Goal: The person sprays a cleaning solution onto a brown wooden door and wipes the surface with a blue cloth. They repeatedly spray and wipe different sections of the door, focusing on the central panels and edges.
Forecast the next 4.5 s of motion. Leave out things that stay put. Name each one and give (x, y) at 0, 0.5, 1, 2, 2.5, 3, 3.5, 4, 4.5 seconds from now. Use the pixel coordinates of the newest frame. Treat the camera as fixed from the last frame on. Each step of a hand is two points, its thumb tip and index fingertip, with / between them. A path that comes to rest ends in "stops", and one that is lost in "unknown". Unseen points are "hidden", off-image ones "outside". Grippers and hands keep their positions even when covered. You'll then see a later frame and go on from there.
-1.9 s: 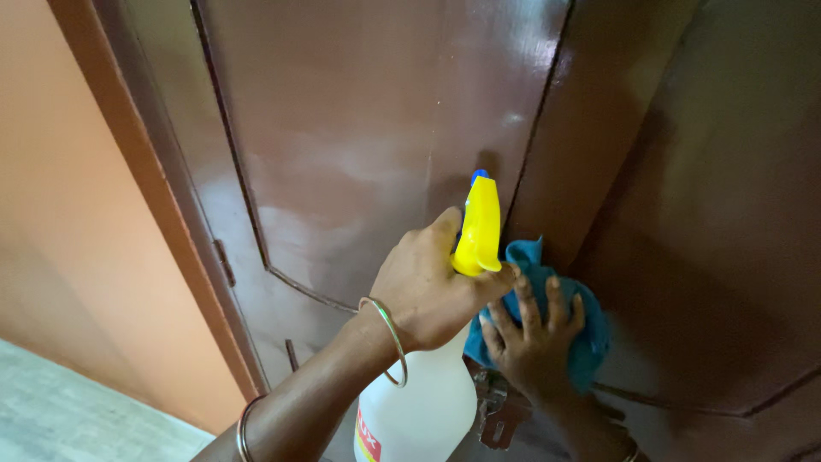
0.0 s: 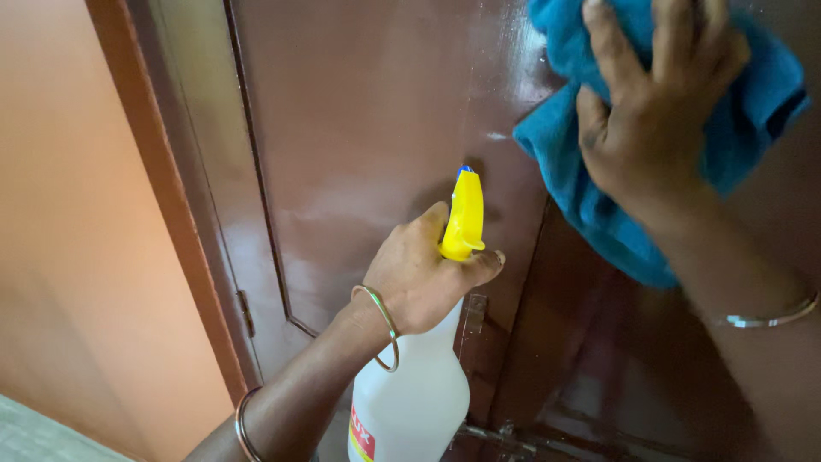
white spray bottle with yellow nozzle: (423, 344) (414, 350) (413, 336) (408, 341) (404, 344) (405, 343) (406, 344) stops
blue cloth: (654, 122) (636, 157) (620, 186) (647, 189) (639, 169) (630, 148) (578, 181) (552, 261) (532, 308)
left hand: (496, 258)/(452, 253) (495, 261)/(459, 252) (490, 257)/(457, 241) (484, 257)/(450, 243) stops

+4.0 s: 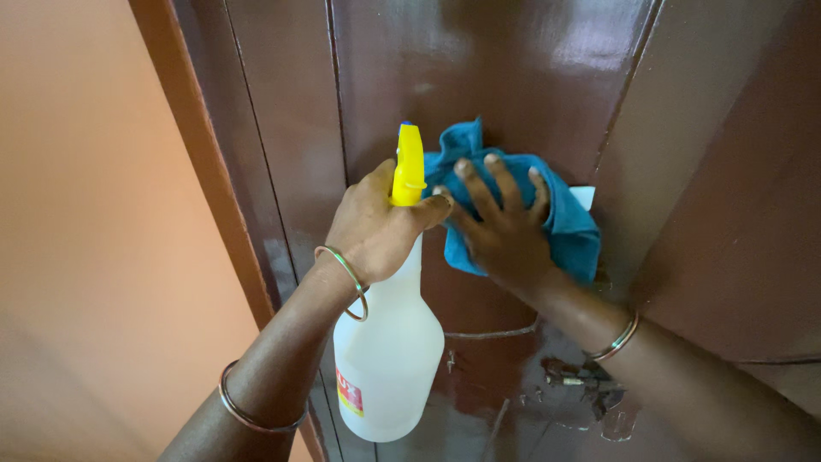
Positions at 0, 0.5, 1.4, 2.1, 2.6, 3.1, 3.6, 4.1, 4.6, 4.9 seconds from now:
white spray bottle with yellow nozzle: (393, 302) (395, 302) (392, 309) (391, 300) (394, 296) (396, 296) (400, 290) stops
blue cloth: (513, 208) (501, 256) (498, 262) (489, 264) (489, 269) (485, 257) (463, 173) (461, 69) outside outside
right hand: (461, 222)/(444, 196) (440, 271)/(423, 250) (438, 271)/(420, 253) (435, 269)/(420, 257) (434, 277)/(424, 267) (432, 263)/(420, 248) (403, 185)/(390, 146) (410, 76)/(390, 6) outside outside

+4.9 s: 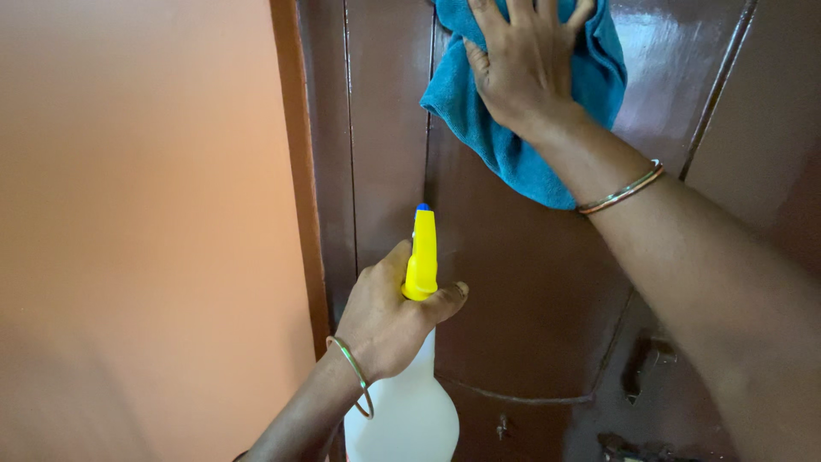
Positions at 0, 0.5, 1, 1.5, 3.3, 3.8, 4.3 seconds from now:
white spray bottle with yellow nozzle: (407, 379) (408, 382) (406, 388) (404, 396) (411, 389) (409, 381) (414, 372)
blue cloth: (526, 74) (516, 117) (488, 202) (482, 273) (486, 189) (501, 174) (516, 160)
left hand: (460, 290)/(420, 290) (462, 292)/(425, 287) (462, 297)/(432, 290) (458, 301)/(432, 288) (477, 290)/(438, 280) (473, 282)/(433, 280) (474, 278)/(436, 271)
right hand: (474, 45)/outside (475, 100)/(473, 36) (452, 195)/(444, 147) (441, 276)/(439, 237) (437, 181)/(429, 130) unknown

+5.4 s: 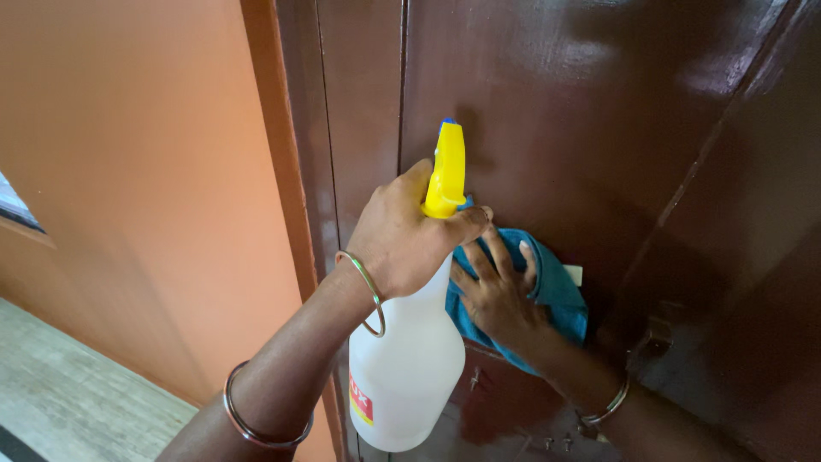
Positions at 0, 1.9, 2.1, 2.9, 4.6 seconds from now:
white spray bottle with yellow nozzle: (414, 305) (407, 302) (406, 302) (410, 313) (443, 291)
blue cloth: (520, 293) hidden (616, 103) (541, 292) (571, 230)
left hand: (485, 215)/(446, 207) (485, 217)/(445, 209) (487, 220)/(448, 207) (488, 236)/(459, 203) (511, 207)/(504, 183)

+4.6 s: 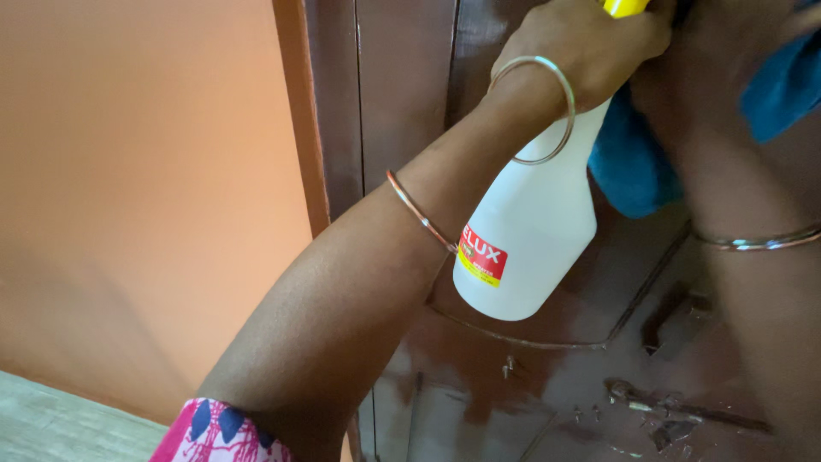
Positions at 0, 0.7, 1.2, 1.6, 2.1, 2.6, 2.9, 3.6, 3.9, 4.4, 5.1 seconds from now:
white spray bottle with yellow nozzle: (549, 167) (554, 149) (553, 143) (556, 139) (564, 136) (553, 148) (541, 152) (536, 140) (542, 133) (534, 146) (530, 157)
blue cloth: (686, 90) (686, 55) (743, 38) outside (776, 5) (766, 1) outside outside outside outside outside
left hand: (662, 29)/(629, 30) (664, 20)/(600, 14) (663, 3)/outside outside outside (662, 10)/(582, 2) (635, 23)/(565, 15) (624, 17)/(552, 13) (631, 8)/(561, 3) (621, 19)/(551, 12) (613, 30)/(540, 35)
right hand: (645, 33)/outside outside outside outside outside outside outside outside outside outside outside

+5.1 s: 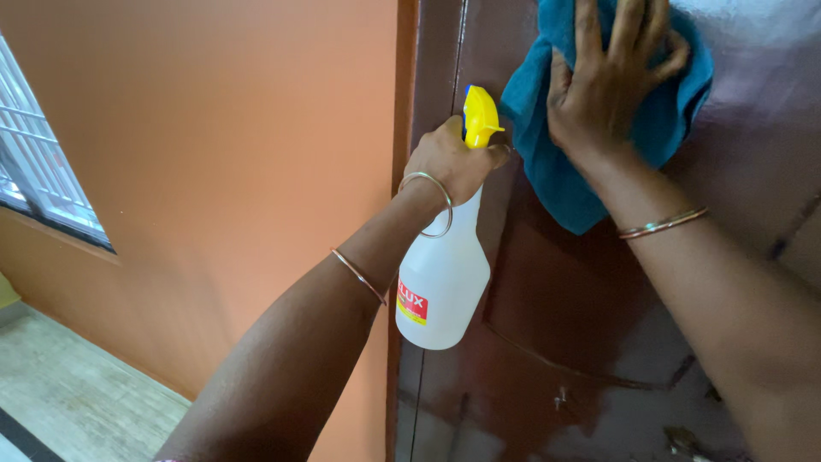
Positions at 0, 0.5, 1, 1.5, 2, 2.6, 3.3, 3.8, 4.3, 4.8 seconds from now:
white spray bottle with yellow nozzle: (452, 235) (453, 236) (455, 237) (448, 254) (445, 262) (449, 267) (449, 273) (456, 285) stops
blue cloth: (603, 96) (596, 72) (590, 50) (574, 101) (563, 158) (544, 240) (533, 275) (552, 115) (569, 40) (546, 95)
left hand: (508, 149)/(468, 143) (510, 152)/(472, 144) (513, 157)/(477, 145) (506, 176)/(471, 169) (500, 185)/(465, 174) (503, 190)/(469, 181) (501, 195)/(469, 188) (507, 203)/(472, 200) (512, 212)/(478, 212) (515, 215)/(480, 213)

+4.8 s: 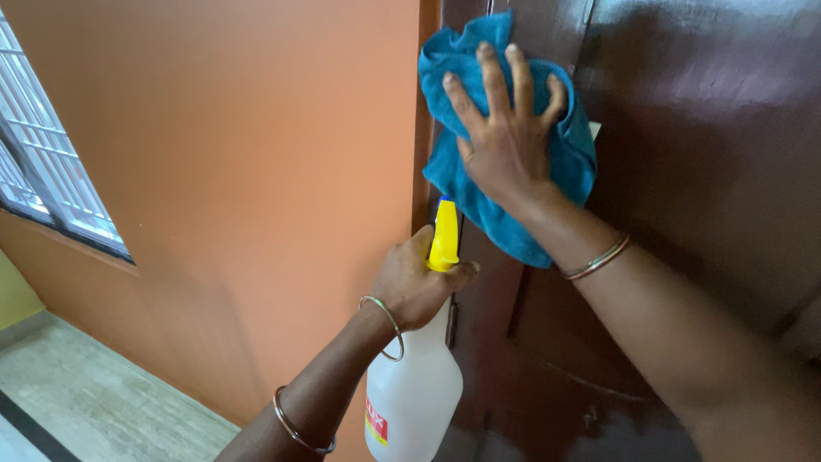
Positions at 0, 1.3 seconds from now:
white spray bottle with yellow nozzle: (421, 346) (419, 371)
blue cloth: (507, 135) (489, 309)
left hand: (474, 269)/(441, 264) (469, 295)/(445, 283)
right hand: (463, 134)/(450, 83) (459, 311)/(452, 295)

